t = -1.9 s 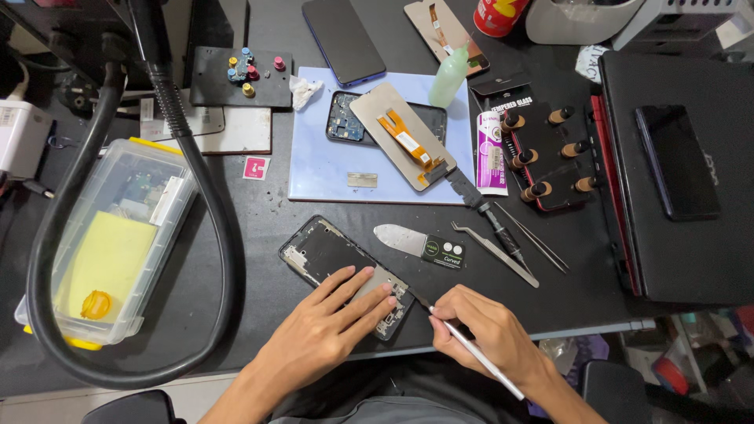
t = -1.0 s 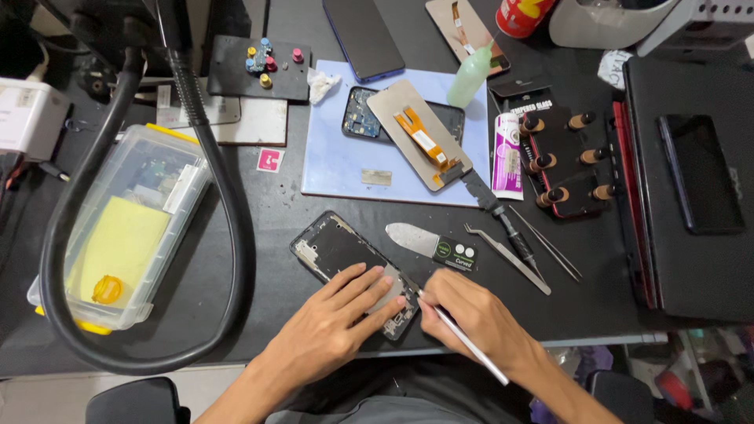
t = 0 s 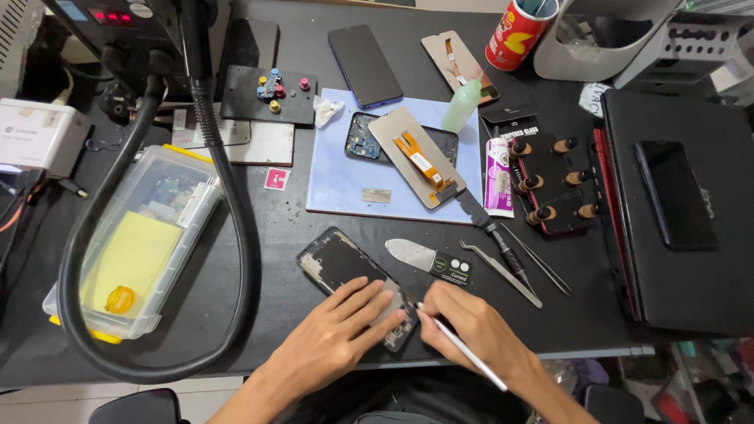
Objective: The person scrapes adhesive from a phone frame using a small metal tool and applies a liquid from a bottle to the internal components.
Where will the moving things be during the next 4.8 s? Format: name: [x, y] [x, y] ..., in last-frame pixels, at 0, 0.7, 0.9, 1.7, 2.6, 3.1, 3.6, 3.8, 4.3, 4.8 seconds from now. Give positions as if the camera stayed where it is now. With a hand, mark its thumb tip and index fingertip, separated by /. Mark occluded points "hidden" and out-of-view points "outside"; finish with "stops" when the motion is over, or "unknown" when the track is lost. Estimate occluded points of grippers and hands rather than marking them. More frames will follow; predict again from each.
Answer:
silver craft knife: [457, 342] [446, 340] [451, 346] [456, 346] [446, 336] [446, 336] [453, 342] [449, 339] [440, 329] [443, 333]
right hand: [422, 321]/[432, 314] [416, 318]/[426, 311] [418, 323]/[430, 318] [425, 323]/[436, 318] [414, 316]/[426, 309] [413, 320]/[423, 309] [416, 320]/[431, 313] [417, 319]/[428, 310] [407, 310]/[419, 301] [408, 310]/[422, 305]

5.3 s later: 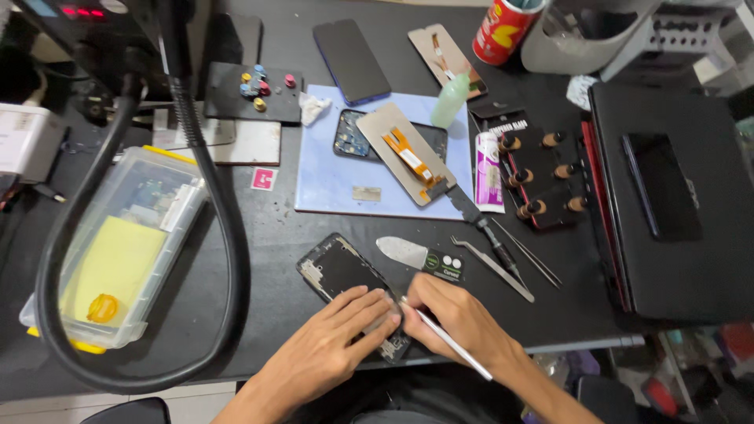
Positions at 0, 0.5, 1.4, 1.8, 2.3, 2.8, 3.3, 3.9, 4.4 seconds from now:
black and silver phone frame: [356, 298] [365, 304] stops
left hand: [360, 346]/[395, 313] [353, 339]/[383, 299] stops

